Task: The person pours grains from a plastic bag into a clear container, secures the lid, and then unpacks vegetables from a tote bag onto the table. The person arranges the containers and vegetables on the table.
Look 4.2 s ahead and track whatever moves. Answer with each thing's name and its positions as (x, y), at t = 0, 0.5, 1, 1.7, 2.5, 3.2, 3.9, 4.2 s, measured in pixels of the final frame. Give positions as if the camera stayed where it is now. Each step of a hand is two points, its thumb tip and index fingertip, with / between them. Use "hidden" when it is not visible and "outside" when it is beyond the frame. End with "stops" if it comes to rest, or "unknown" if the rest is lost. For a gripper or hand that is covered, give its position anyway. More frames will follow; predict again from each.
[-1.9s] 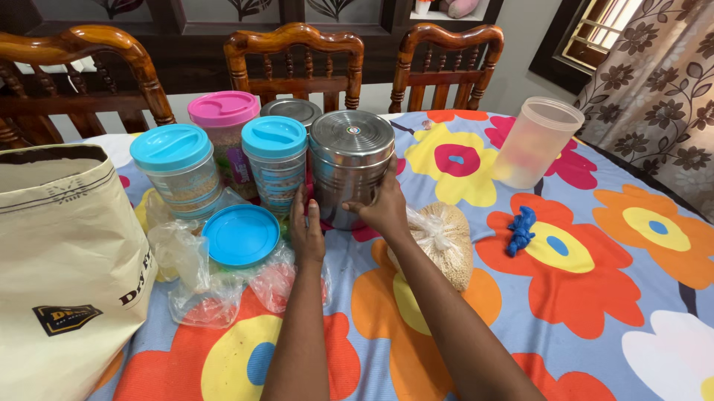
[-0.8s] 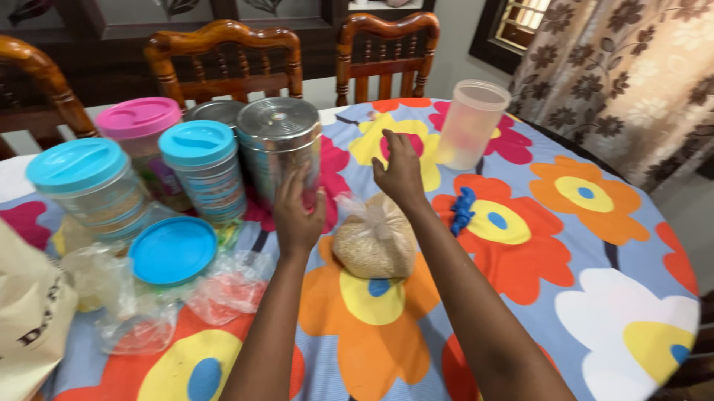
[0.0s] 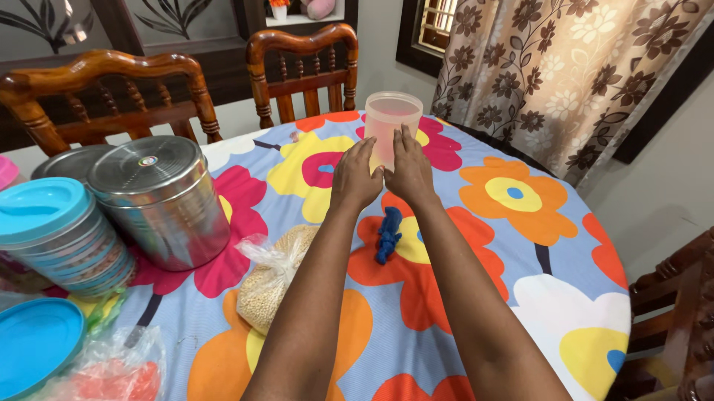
clear plastic container: (392, 125) (389, 136) (384, 149) (162, 252) (153, 294) (163, 283) stops
plastic bag of grains: (276, 281) (276, 281) (276, 281) (276, 281) (276, 281) (284, 294) (291, 297) (296, 295)
left hand: (381, 168)/(372, 137) (380, 176)/(370, 146) (336, 211)/(328, 191) (161, 271)/(164, 253) (161, 297)/(105, 249) (185, 299)/(76, 255) (274, 287)/(268, 270) (288, 283)/(278, 272)
right hand: (386, 172)/(399, 128) (394, 161)/(398, 114) (394, 152)/(396, 142) (192, 245)/(185, 227) (166, 293)/(143, 264) (283, 278)/(295, 255) (291, 255)/(302, 258) (307, 237)/(306, 244)

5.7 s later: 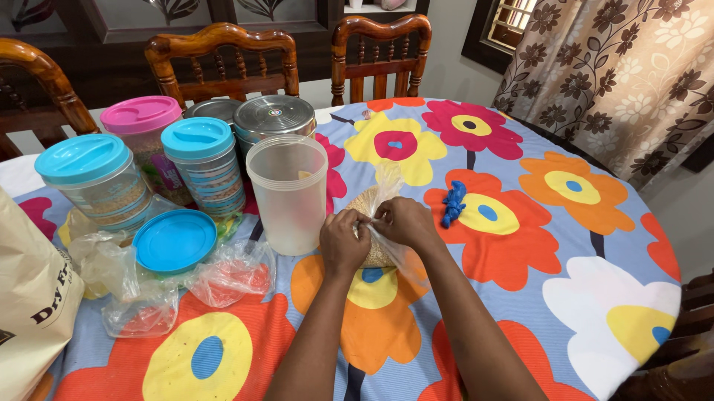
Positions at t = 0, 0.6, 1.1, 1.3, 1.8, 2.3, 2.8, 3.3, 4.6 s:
plastic bag of grains: (376, 232) (384, 231) (391, 234) stops
left hand: (362, 224)/(364, 222) (369, 217)/(367, 214) (373, 216)/(363, 214) (374, 218)/(369, 213) (362, 206)/(360, 204) (372, 209)/(363, 208) (362, 207)/(365, 197) (366, 196)/(354, 193) (386, 192)/(372, 188)
right hand: (373, 226)/(381, 218) (404, 203)/(400, 194) (393, 207)/(396, 204) (390, 223)/(390, 212) (403, 211)/(400, 209) (391, 223)/(389, 205) (398, 217)/(401, 201) (402, 196)/(404, 200) (382, 216)/(391, 195)

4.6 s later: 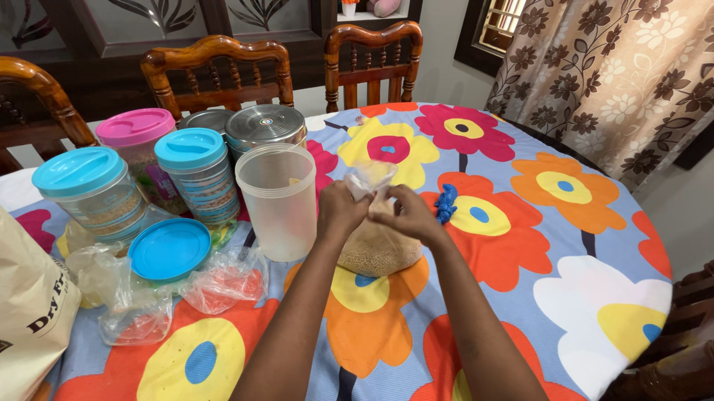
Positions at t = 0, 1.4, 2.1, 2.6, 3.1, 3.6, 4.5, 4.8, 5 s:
clear plastic container: (279, 203) (279, 203) (279, 203) (279, 203) (270, 220) (260, 238) (280, 212) stops
plastic bag of grains: (377, 237) (369, 242) (383, 229) (354, 210) (241, 185) (257, 168) (201, 158) (209, 173) (220, 176)
left hand: (374, 193)/(360, 190) (370, 213)/(364, 223) (343, 221)/(326, 205) (317, 259)/(328, 232) (265, 247)/(264, 212) (259, 217)/(240, 180) (141, 204)/(192, 164) (161, 186)/(195, 165) (173, 182)/(202, 166)
right hand: (371, 217)/(380, 197) (372, 224)/(369, 218) (397, 175)/(389, 171) (351, 122)/(356, 139) (240, 39)/(235, 58) (250, 14)/(250, 33) (191, 28)/(185, 42) (240, 65)/(238, 82) (260, 82)/(266, 105)

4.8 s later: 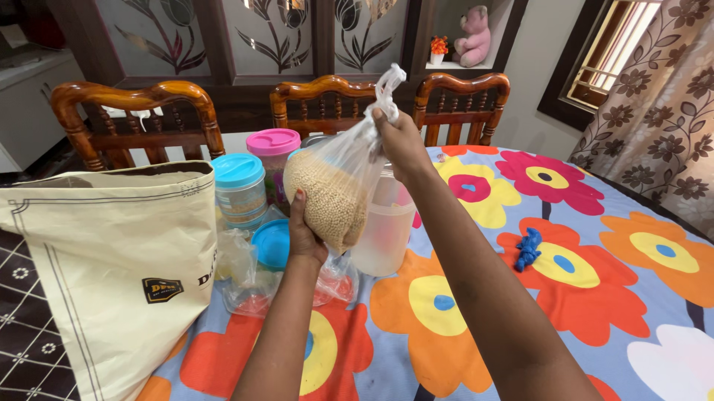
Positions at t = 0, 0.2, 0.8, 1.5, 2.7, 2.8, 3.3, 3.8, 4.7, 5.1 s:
plastic bag of grains: (331, 189) (337, 194) (339, 201) (339, 204) (356, 172) (359, 179) (358, 190) (355, 192) stops
left hand: (298, 194)/(317, 183) (307, 192)/(323, 183) (311, 186)/(325, 181) (313, 190)/(324, 184) (328, 162)/(344, 152) (330, 165)/(343, 157) (335, 166)/(342, 167) (335, 172)/(341, 167) stops
right hand: (375, 108)/(369, 121) (384, 122)/(383, 141) (384, 162)/(392, 172) (388, 178)/(382, 173) (414, 124)/(414, 132) (414, 131)/(416, 138) (395, 169)/(402, 170) (392, 176)/(399, 177) (393, 189)/(395, 180) (396, 191)/(393, 187)

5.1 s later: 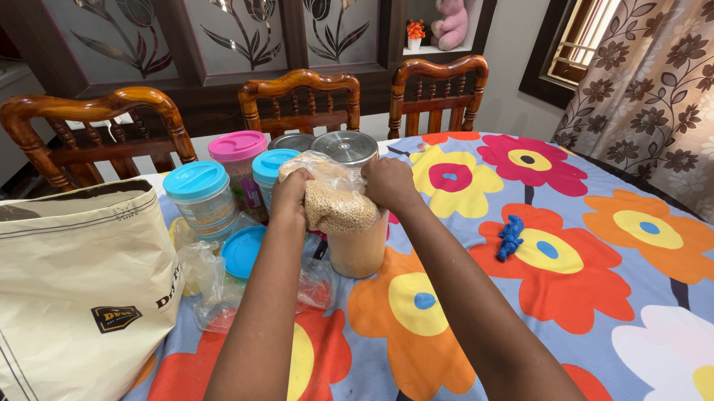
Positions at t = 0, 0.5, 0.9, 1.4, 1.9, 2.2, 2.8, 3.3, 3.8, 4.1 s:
plastic bag of grains: (334, 194) (338, 196) (335, 196) (335, 193) (334, 189) (331, 190) (335, 180) (348, 182) stops
left hand: (308, 172)/(309, 166) (305, 174)/(303, 166) (306, 176)/(302, 167) (306, 173)/(302, 163) (310, 170)/(303, 161) (310, 168)/(302, 159) (319, 160)/(312, 155) (339, 168)/(335, 170) (322, 166)/(312, 169) (331, 165)/(317, 157)
right hand: (373, 186)/(370, 181) (371, 192)/(363, 170) (363, 224)/(364, 189) (362, 204)/(360, 185) (368, 194)/(357, 175) (350, 224)/(347, 191) (355, 178)/(357, 173) (374, 173)/(368, 170) (366, 178)/(370, 176) (368, 176)/(372, 177)

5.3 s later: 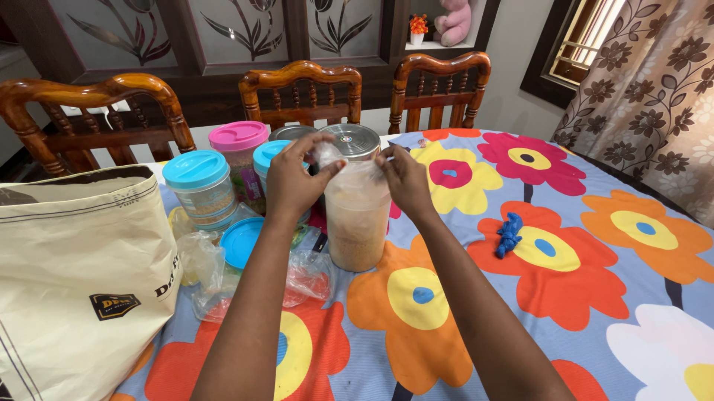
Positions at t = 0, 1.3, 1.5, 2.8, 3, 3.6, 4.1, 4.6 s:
plastic bag of grains: (355, 174) (355, 169) (357, 172) (363, 159) (352, 146) (366, 124) (342, 130) (351, 133)
left hand: (345, 166)/(330, 142) (325, 142)/(309, 133) (331, 151)/(304, 137) (352, 174)/(350, 166) (353, 165)/(343, 153) (341, 182)/(333, 157) (353, 181)/(342, 177) (338, 174)/(337, 172)
right hand: (379, 159)/(383, 162) (388, 157)/(396, 160) (392, 155)/(398, 161) (358, 162)/(365, 140) (358, 199)/(363, 167) (357, 169)/(370, 166) (347, 160)/(370, 151) (382, 164)/(381, 136)

